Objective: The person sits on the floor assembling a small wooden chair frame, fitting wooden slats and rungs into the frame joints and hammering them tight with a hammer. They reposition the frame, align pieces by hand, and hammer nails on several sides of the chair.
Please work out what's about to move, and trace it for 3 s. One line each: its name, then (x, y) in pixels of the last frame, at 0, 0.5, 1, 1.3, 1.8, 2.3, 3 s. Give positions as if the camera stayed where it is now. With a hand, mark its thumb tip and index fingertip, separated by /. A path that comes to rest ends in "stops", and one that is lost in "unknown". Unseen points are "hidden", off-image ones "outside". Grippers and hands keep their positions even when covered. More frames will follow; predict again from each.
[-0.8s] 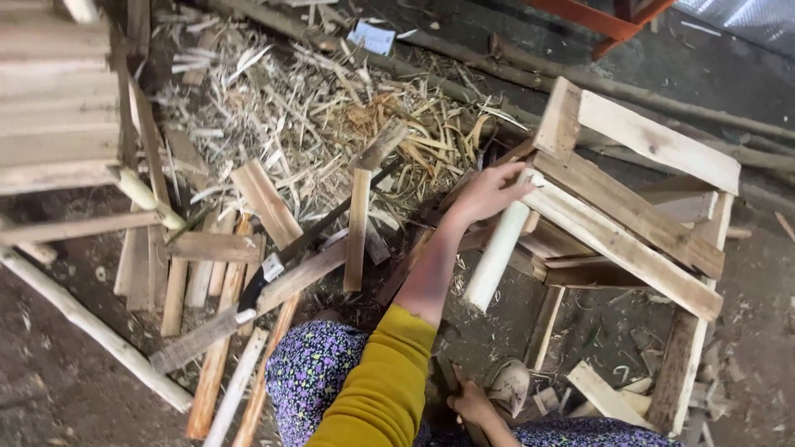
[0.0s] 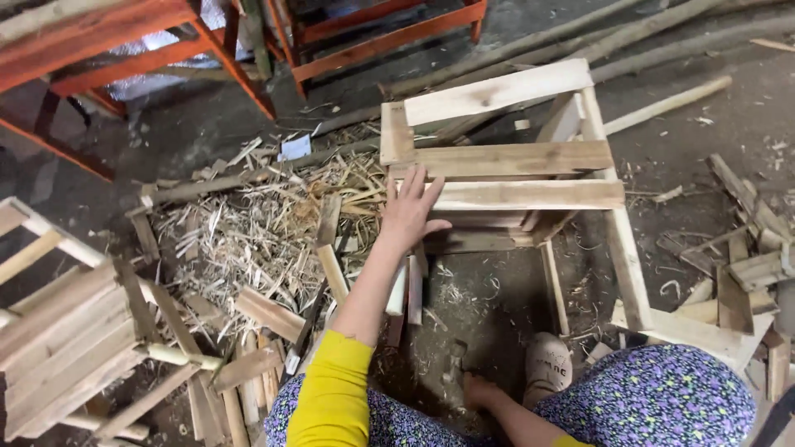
wooden chair frame: (503, 192) (530, 193) (544, 195) (544, 195) (532, 192) (520, 189) (508, 194)
left hand: (448, 226)/(438, 177) (459, 212)/(445, 174) (426, 226)/(395, 188) (406, 236)/(390, 215) (415, 240)/(404, 223) (411, 229)/(403, 227) (413, 232)/(410, 228)
right hand: (471, 397)/(473, 383) (477, 417)/(475, 386) (468, 401)/(466, 392) (459, 392)/(465, 387) (471, 394)/(470, 386) (463, 385)/(466, 371) (469, 390)/(467, 393)

